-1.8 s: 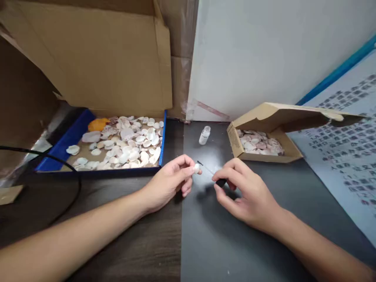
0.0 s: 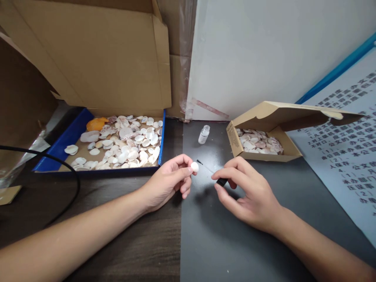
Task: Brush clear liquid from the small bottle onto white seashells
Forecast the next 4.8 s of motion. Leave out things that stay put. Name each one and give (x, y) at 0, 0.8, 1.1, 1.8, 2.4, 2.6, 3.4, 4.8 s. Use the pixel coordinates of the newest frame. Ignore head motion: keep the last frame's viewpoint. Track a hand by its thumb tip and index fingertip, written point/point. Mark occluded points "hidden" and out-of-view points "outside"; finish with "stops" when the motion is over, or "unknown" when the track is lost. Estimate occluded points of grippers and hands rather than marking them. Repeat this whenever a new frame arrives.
black bottle cap with brush: (220, 180) (220, 180) (217, 186) (219, 188) (223, 183) (220, 182) (219, 185) (217, 186)

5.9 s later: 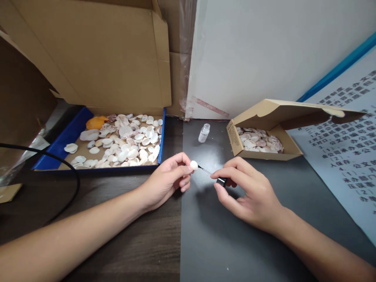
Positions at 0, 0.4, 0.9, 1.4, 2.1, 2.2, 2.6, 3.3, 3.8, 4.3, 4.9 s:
small white seashell: (194, 165) (194, 165) (194, 165) (194, 165) (193, 166) (193, 165) (194, 163) (195, 165) (190, 159) (191, 162) (193, 165)
black bottle cap with brush: (220, 181) (222, 184) (221, 181) (219, 182) (219, 181) (220, 181) (218, 178) (224, 161) (219, 174) (219, 180) (224, 184)
right hand: (218, 183)/(213, 179) (220, 185)/(214, 184) (220, 183)/(215, 179) (219, 184)/(212, 181) (219, 182)/(213, 178) (220, 183)/(213, 177) (219, 183)/(210, 177) (227, 170)/(219, 157) (219, 180)/(213, 173) (218, 184)/(214, 181) (220, 186)/(218, 185)

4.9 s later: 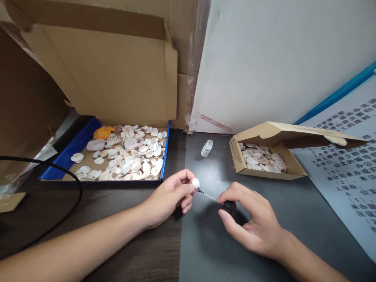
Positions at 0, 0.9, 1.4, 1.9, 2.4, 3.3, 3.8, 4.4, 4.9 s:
black bottle cap with brush: (226, 206) (227, 199) (225, 201) (219, 199) (221, 203) (220, 204) (224, 206) (219, 203) (219, 204)
right hand: (222, 208)/(220, 207) (224, 202)/(218, 197) (225, 205)/(219, 199) (220, 208)/(214, 202) (220, 208)/(213, 203) (222, 210)/(212, 203) (223, 209)/(215, 203) (220, 209)/(212, 201) (220, 207)/(211, 199)

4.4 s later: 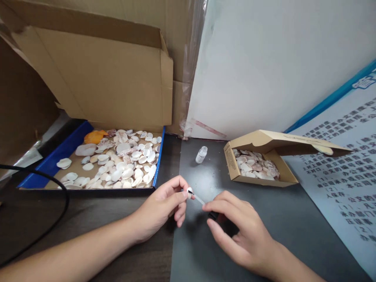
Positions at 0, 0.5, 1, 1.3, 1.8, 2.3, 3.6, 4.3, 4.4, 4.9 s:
black bottle cap with brush: (212, 213) (213, 214) (214, 213) (214, 214) (215, 212) (215, 208) (212, 217) (217, 212) (215, 217) (217, 207)
right hand: (213, 220)/(205, 211) (214, 217)/(204, 209) (215, 218)/(205, 210) (214, 218)/(204, 210) (216, 220)/(206, 212) (216, 218)/(208, 210) (214, 224)/(204, 217) (219, 219)/(208, 213) (217, 221)/(206, 216) (220, 215)/(208, 209)

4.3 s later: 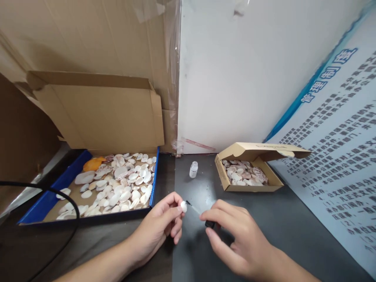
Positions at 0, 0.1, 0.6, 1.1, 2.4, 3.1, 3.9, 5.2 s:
black bottle cap with brush: (209, 222) (207, 227) (209, 218) (207, 216) (206, 223) (210, 213) (208, 214) (206, 220)
left hand: (188, 206)/(182, 211) (188, 206)/(182, 211) (189, 206)/(182, 211) (189, 203)/(183, 211) (190, 204)/(184, 209) (188, 206)/(184, 210) (189, 209)/(183, 213) (191, 216)/(182, 216)
right hand: (211, 229)/(200, 224) (210, 231)/(199, 227) (211, 226)/(201, 220) (212, 223)/(201, 220) (210, 228)/(198, 221) (211, 221)/(202, 217) (209, 223)/(200, 218) (204, 226)/(198, 220)

